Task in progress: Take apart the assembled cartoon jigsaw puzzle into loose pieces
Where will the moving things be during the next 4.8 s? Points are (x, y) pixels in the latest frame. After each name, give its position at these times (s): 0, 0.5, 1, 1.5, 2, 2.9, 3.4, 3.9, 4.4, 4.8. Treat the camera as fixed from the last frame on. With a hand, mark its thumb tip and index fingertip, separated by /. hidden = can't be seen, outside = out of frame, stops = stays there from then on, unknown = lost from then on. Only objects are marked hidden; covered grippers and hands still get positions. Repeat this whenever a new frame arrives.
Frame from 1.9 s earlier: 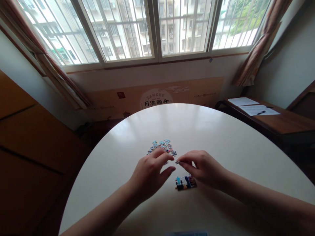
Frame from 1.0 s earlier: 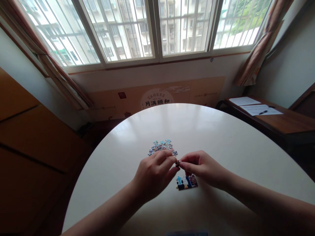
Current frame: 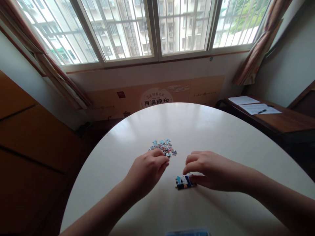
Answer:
light blue jigsaw piece: (178, 179) (176, 178) (176, 177) (176, 177) (173, 171) (170, 161) stops
left hand: (167, 162)/(169, 164) (174, 183)/(175, 180) (171, 184)/(174, 176) (172, 184)/(174, 177) (172, 181)/(173, 177) (165, 163)/(169, 163) (169, 171)/(173, 165) (173, 183)/(180, 182) (173, 184)/(180, 184) (172, 188)/(178, 186)
right hand: (192, 179)/(186, 180) (188, 179)/(190, 183) (188, 181)/(189, 182) (189, 183)/(189, 181) (188, 185)/(184, 186) (188, 183)/(182, 186) (189, 183)/(184, 186) (189, 182)/(185, 185) (192, 175)/(189, 178) (198, 170)/(196, 177)

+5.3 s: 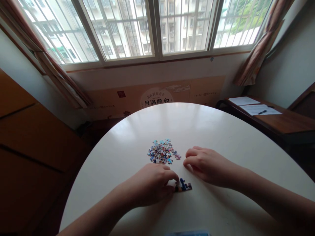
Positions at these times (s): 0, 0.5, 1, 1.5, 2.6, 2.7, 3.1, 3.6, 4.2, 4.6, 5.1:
assembled jigsaw section: (184, 186) (183, 183) (183, 180) (182, 180) (182, 180) (183, 181) (184, 181) stops
black and cream jigsaw piece: hidden hidden hidden hidden hidden hidden (182, 179) (179, 172) (177, 170) hidden hidden
left hand: (168, 191)/(178, 189) (169, 187)/(180, 180) (174, 184)/(180, 180) (174, 185)/(177, 183) (170, 184)/(174, 184) (170, 182)/(174, 183) (158, 161)/(162, 161) (168, 164)/(169, 165) (172, 168)/(172, 171) (160, 157)/(159, 161) (160, 154)/(156, 158)
right hand: (189, 166)/(187, 170) (195, 168)/(186, 172) (189, 182)/(190, 182) (189, 182)/(186, 179) (188, 181)/(188, 180) (188, 181)/(188, 180) (187, 181)/(188, 180) (185, 176)/(186, 175) (183, 171)/(181, 173) (187, 172)/(183, 174) (187, 178)/(185, 181)

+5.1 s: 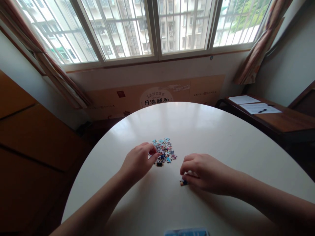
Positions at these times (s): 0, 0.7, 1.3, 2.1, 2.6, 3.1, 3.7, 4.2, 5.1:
assembled jigsaw section: (184, 182) (184, 183) (180, 179) (177, 173) (176, 173) (176, 173) (176, 173) (176, 173) hidden
purple jigsaw piece: hidden hidden hidden hidden hidden hidden hidden (178, 173) (183, 161)
left hand: (159, 154)/(155, 157) (172, 177)/(168, 179) (174, 179)/(171, 179) (174, 174)/(172, 179) (174, 175)/(172, 180) (174, 175)/(171, 180) (174, 175)/(172, 180) (173, 174)/(172, 179) (153, 151)/(149, 160)
right hand: (186, 178)/(184, 180) (188, 184)/(187, 184) (186, 178)/(181, 181) (180, 174)/(179, 176) (179, 174)/(179, 176) (180, 174)/(179, 176) (181, 174)/(178, 176) (182, 173)/(177, 175) (185, 162)/(179, 160)

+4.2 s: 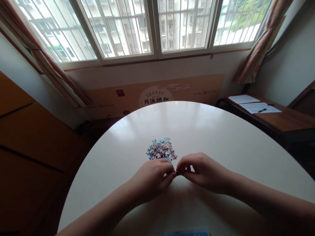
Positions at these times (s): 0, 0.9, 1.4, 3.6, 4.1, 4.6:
pile of loose jigsaw pieces: (161, 149) (161, 149) (161, 149) (110, 147) (111, 144) (118, 142)
purple jigsaw piece: (179, 173) (183, 161) (177, 163) hidden hidden hidden
left hand: (174, 174)/(172, 179) (153, 151)/(148, 160) (139, 136)/(133, 147) unknown
right hand: (183, 173)/(178, 175) (186, 162)/(180, 160) (183, 163)/(179, 164) (97, 157)/(101, 135) (97, 148)/(105, 129) (163, 135)/(159, 127)

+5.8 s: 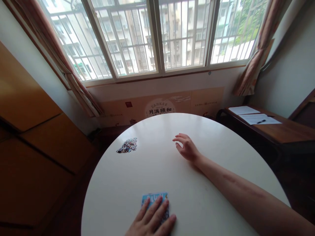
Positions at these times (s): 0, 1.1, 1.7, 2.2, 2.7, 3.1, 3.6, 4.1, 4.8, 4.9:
blue Bluey picture card: hidden (120, 182) (112, 172) (110, 173) stops
right hand: (177, 144)/(173, 141) (176, 144)/(182, 149) (177, 142)/(182, 147) (175, 145)/(173, 138) (170, 138)/(172, 132) (170, 140)/(171, 135) (168, 135)/(171, 142) (168, 137)/(173, 141) stops

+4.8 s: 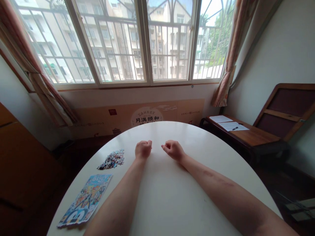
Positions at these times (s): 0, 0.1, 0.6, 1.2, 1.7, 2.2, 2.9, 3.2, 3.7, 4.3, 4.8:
blue Bluey picture card: (87, 200) (87, 200) (87, 200) (87, 200) (87, 200) (87, 200) (87, 200) (87, 200) (87, 200) (87, 200) (133, 214)
left hand: (149, 141)/(152, 149) (150, 142)/(152, 150) (148, 145)/(150, 148) (148, 145)/(150, 144) (146, 146)/(149, 144) (146, 146)/(150, 145) (146, 144)/(148, 141) (145, 144)/(149, 137) (48, 175)/(48, 164) (70, 200)/(82, 187) (133, 235)/(131, 208)
right hand: (162, 146)/(169, 150) (162, 145)/(168, 150) (165, 142)/(167, 146) (167, 139)/(167, 143) (170, 136)/(169, 140) (167, 139)/(166, 144) (174, 140)/(172, 136) (175, 137)/(172, 136) (175, 135)/(171, 136) (175, 136)/(172, 138) (180, 149)/(181, 138)

